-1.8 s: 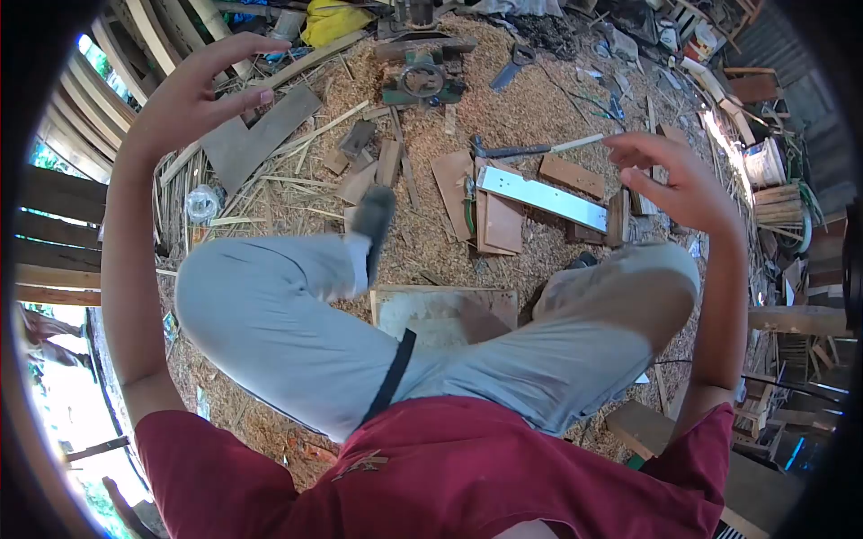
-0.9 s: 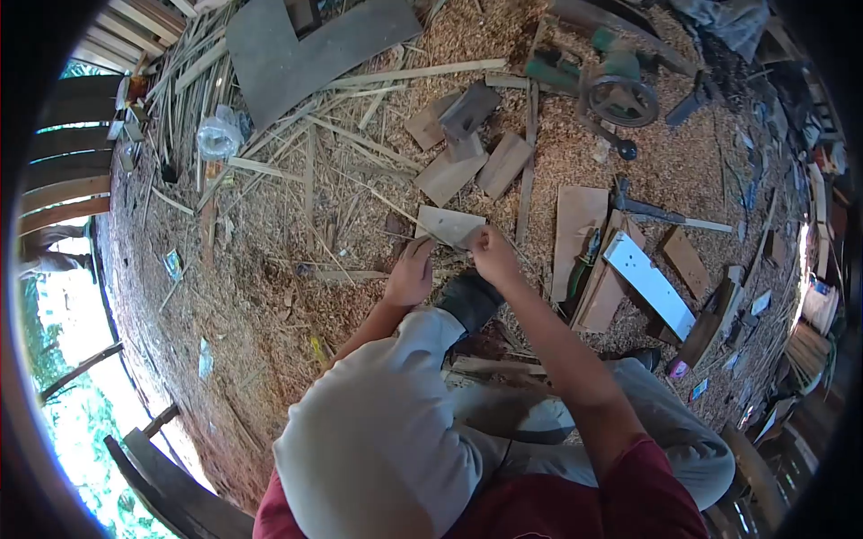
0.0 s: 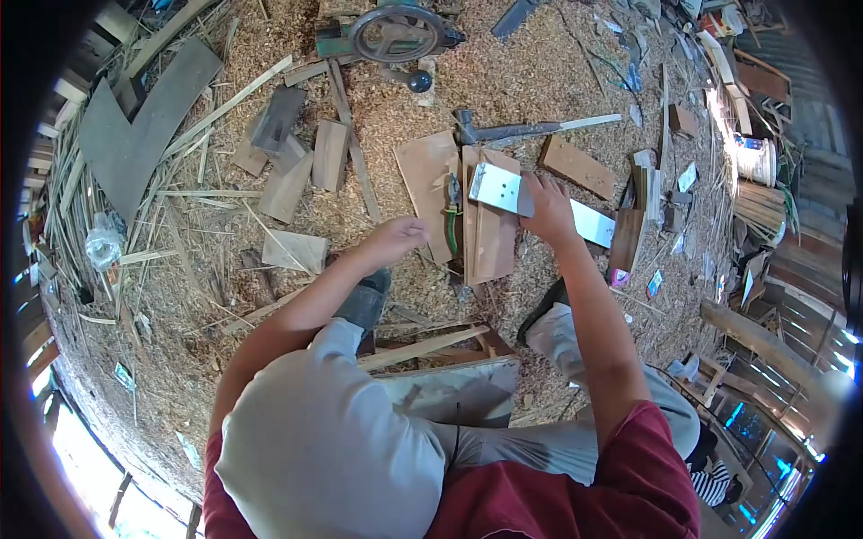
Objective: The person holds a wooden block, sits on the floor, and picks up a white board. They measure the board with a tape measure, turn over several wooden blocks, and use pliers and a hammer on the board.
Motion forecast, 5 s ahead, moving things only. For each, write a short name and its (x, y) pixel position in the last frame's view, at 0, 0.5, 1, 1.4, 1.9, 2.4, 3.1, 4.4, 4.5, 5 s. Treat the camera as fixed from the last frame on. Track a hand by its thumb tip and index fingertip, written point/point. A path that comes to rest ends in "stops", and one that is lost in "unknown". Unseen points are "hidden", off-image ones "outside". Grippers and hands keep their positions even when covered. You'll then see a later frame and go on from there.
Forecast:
long white board: (542, 203) (578, 160) stops
stack of plywood pieces: (491, 222) (488, 215) (414, 193) (341, 202) (332, 213) (300, 250) (224, 256) (142, 189) stops
plywood sheet with torn patch: (430, 191) (430, 191) (430, 191) (434, 192) (515, 211) (344, 219) (226, 226) (136, 186) stops
green and yellow pliers: (453, 216) (453, 216) (453, 216) (453, 209) (553, 222) (395, 218) (309, 210) (330, 147) (331, 147) (288, 109)
short pale wooden block: (294, 251) (294, 251) (294, 251) (294, 251) (294, 251) (294, 251) hidden (306, 259) (298, 253) (286, 195)
brown wooden offcut: (330, 155) (330, 155) (330, 155) (330, 155) (330, 155) (330, 155) (330, 155) (325, 143) (326, 146) (285, 135)
left hand: (427, 236)/(429, 232) (484, 255)/(467, 248) (360, 217)/(371, 186) (306, 254)/(306, 220) (312, 259)/(305, 243) (311, 252)/(319, 241) (250, 240)/(254, 233) (294, 283)/(288, 238) (295, 278)/(276, 237) (289, 217)/(257, 187)
right hand: (525, 217)/(528, 169) (558, 162)/(580, 127) (529, 213)/(540, 204) (444, 239)/(477, 216) (532, 241)/(539, 231) (378, 250)/(389, 240) (302, 245)/(306, 224) (312, 168)/(322, 168) (313, 166)/(322, 167) (284, 122)/(304, 115)

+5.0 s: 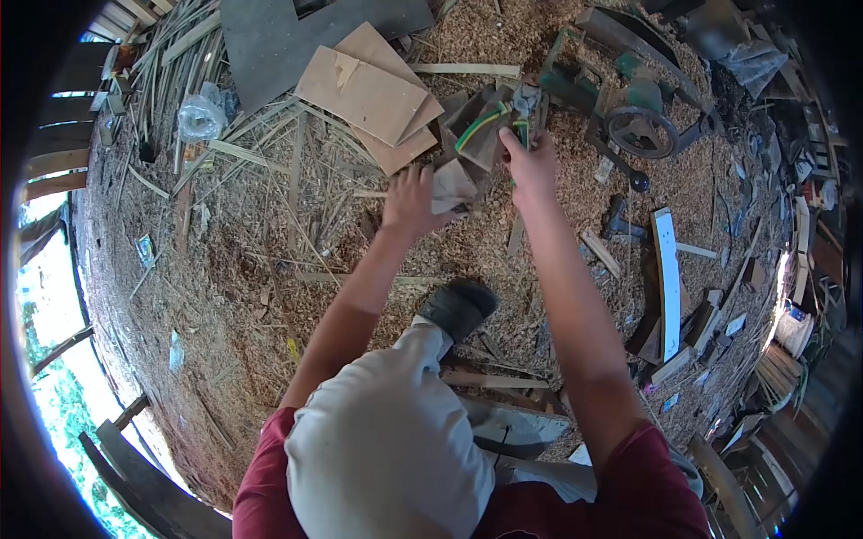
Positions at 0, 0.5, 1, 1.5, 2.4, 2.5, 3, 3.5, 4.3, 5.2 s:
green and yellow pliers: (502, 117) (482, 110) (476, 156) (414, 61) (515, 183) (531, 200) (540, 252) (493, 212) (565, 262) (565, 262)
short pale wooden block: (445, 187) (410, 232) (371, 220) (329, 85) (321, 74) stops
tan wooden plank offcut: (462, 172) (428, 214) (376, 192) (346, 52) (347, 44) stops
dark grey wooden block: (472, 119) (465, 135) (465, 181) (403, 95) (393, 76) stops
brown wooden offcut: (488, 139) (463, 147) (464, 197) (415, 104) (463, 170) (463, 170) (448, 201) (354, 77) (369, 102) (369, 102)
small pale wooden stick: (601, 252) (601, 252) (601, 252) (601, 252) (601, 252) (601, 252) (601, 252) (601, 252) (601, 251) (532, 131)
left hand: (441, 210)/(426, 166) (413, 259)/(389, 213) (397, 235)/(370, 217) (318, 106)/(309, 108) (453, 203)/(457, 173) (467, 198)/(477, 164) (448, 223)/(430, 186) (368, 106)/(314, 86) (529, 267)/(533, 247) (371, 133)/(372, 101)
right hand: (501, 130)/(517, 133) (464, 125)/(479, 133) (464, 175)/(481, 171) (421, 80)/(426, 82) (508, 198)/(509, 190) (525, 222)/(527, 209) (520, 276)/(526, 257) (486, 241)/(485, 225) (600, 277)/(614, 262) (546, 206)/(554, 178)

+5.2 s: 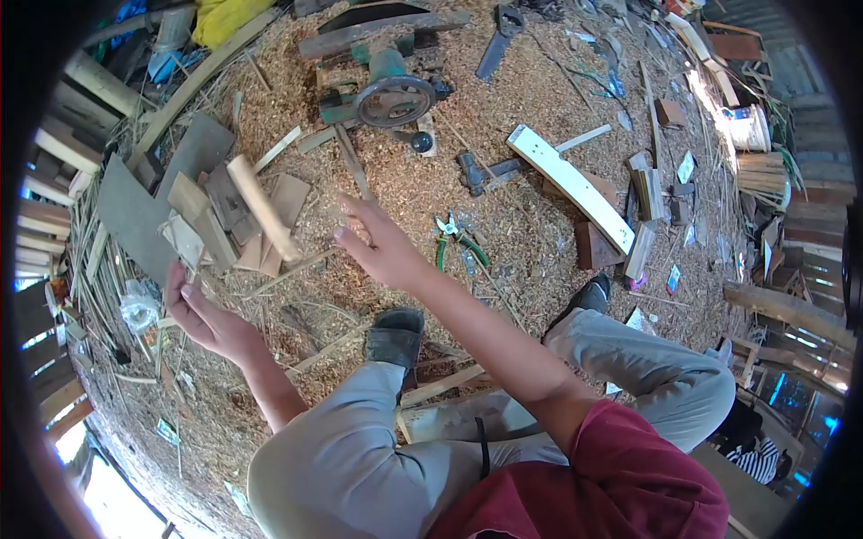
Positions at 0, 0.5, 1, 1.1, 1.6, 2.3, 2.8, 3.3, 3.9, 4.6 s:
small pale wooden stick: (263, 208) (221, 234) stops
left hand: (187, 287)/(179, 266) (295, 234)/(298, 211) (302, 459)/(297, 392) outside (736, 405)/(757, 353) (659, 263)/(652, 250) (693, 316)/(682, 319) (748, 183)/(712, 169) (789, 407)/(778, 393) (779, 361)/(763, 336)
right hand: (339, 233)/(344, 203) (609, 267)/(607, 252) (745, 463)/(754, 444) (751, 469)/(758, 451) (744, 385)/(746, 372) (711, 333)/(710, 316) (703, 437)/(698, 435) outside outside outside

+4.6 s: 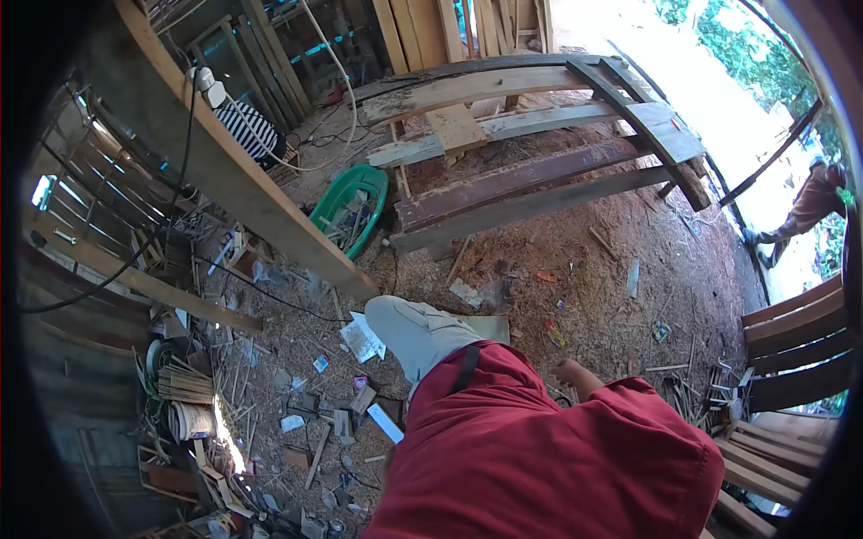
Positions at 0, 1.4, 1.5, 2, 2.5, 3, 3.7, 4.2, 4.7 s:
long white board: (386, 423) (386, 423) (386, 423) (386, 423) (386, 423) (386, 423) (386, 423) (390, 433) (377, 442)
grey-brown grained wooden block: (363, 399) (363, 399) (363, 399) (363, 399) (363, 399) (363, 399) (363, 399) (362, 401) (333, 385)
left hand: (401, 433)/(404, 436) (524, 384)/(523, 394) (533, 395)/(534, 403) (590, 436)/(590, 443) (582, 442)/(579, 441) (559, 444)/(564, 441) (351, 435)/(353, 437) (384, 420)/(367, 428) (371, 432)/(358, 442)
right hand: (550, 372)/(554, 373) (637, 264)/(637, 267) (628, 255)/(626, 258) (607, 249)/(603, 250) (606, 283)/(608, 285) (550, 291)/(554, 293) (339, 333)/(341, 333) (364, 399)/(349, 396) (340, 389)/(327, 384)

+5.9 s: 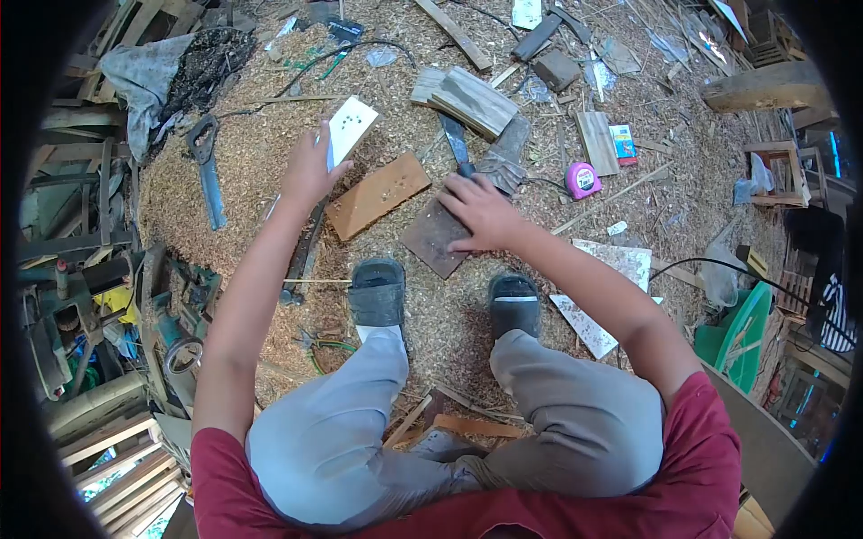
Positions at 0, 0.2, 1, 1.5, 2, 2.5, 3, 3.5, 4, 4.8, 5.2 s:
long white board: (316, 164) (307, 171) (276, 222) (264, 250) (269, 259) (260, 253) stops
black-handled machete: (460, 151) (462, 158) (467, 168) (471, 164) (522, 182) (590, 194) (581, 164) (516, 154) (421, 109) (395, 104) (395, 104)
orange-brown wooden block: (378, 195) (378, 195) (378, 195) (378, 195) (378, 195) (385, 191) (363, 189) (325, 78) (352, 78) stops
dark red-brown square block: (442, 234) (442, 234) (442, 234) (442, 234) (442, 234) (442, 234) (442, 234) (442, 234) (442, 234) (437, 242) (475, 205)
dark-handled hammer: (302, 256) (302, 256) (302, 256) (302, 256) (302, 256) (302, 256) (302, 256) (302, 256) (302, 256) (327, 243) (317, 248)
left hand: (348, 163)/(323, 119) (340, 168)/(312, 128) (293, 177)/(270, 147) (288, 200)/(256, 174) (310, 213)/(284, 178) (363, 238)/(347, 186) (344, 222)/(335, 191) (328, 124)/(302, 101) (341, 251)/(333, 216) (334, 234)/(331, 210) (331, 217)/(327, 207)
right hand: (450, 234)/(445, 192) (473, 198)/(472, 172) (496, 216)/(475, 180) (495, 220)/(474, 181) (555, 230)/(549, 202) (593, 257)/(602, 234) (578, 220)/(592, 201) (525, 216)/(532, 189) (424, 162)/(436, 144) (457, 272)/(408, 223) (484, 240)/(495, 169)

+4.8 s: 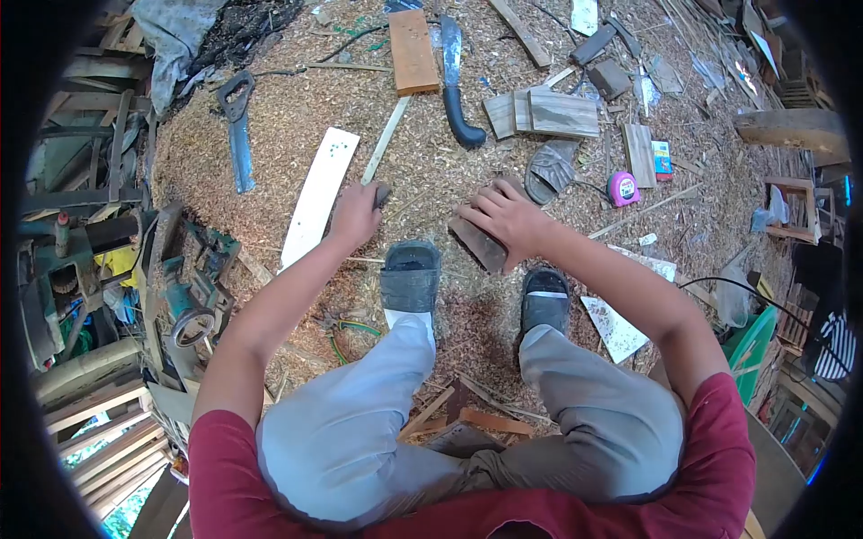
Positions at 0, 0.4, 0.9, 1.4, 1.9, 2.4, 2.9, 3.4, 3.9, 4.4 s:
dark red-brown square block: (488, 232) (539, 200) (589, 202) (581, 210) (578, 213) (537, 217) stops
dark-handled hammer: (359, 220) (351, 223) (356, 166) (351, 108) (346, 95) (330, 110) (291, 123) (280, 145) (308, 145) (353, 139)
long thin pale wooden strip: (379, 151) (379, 151) (373, 181) (370, 156) (338, 120) (369, 183) (369, 183) (396, 188) (459, 71) hidden
left hand: (375, 211)/(375, 186) (377, 192)/(372, 182) (373, 135)/(363, 124) (344, 67)/(336, 62) (318, 31)/(308, 26) (316, 72)/(309, 64) (273, 111)/(265, 107) (272, 145)/(261, 142) (329, 147)/(319, 141) (377, 154)/(379, 143)
right hand: (505, 264)/(464, 209) (540, 235)/(561, 167) (593, 180)/(594, 181) (574, 190)/(593, 187) (569, 197)/(592, 183) (486, 213)/(491, 188) (400, 191)/(396, 198) (393, 177)/(394, 184) (488, 146)/(477, 144) (550, 163)/(550, 162)

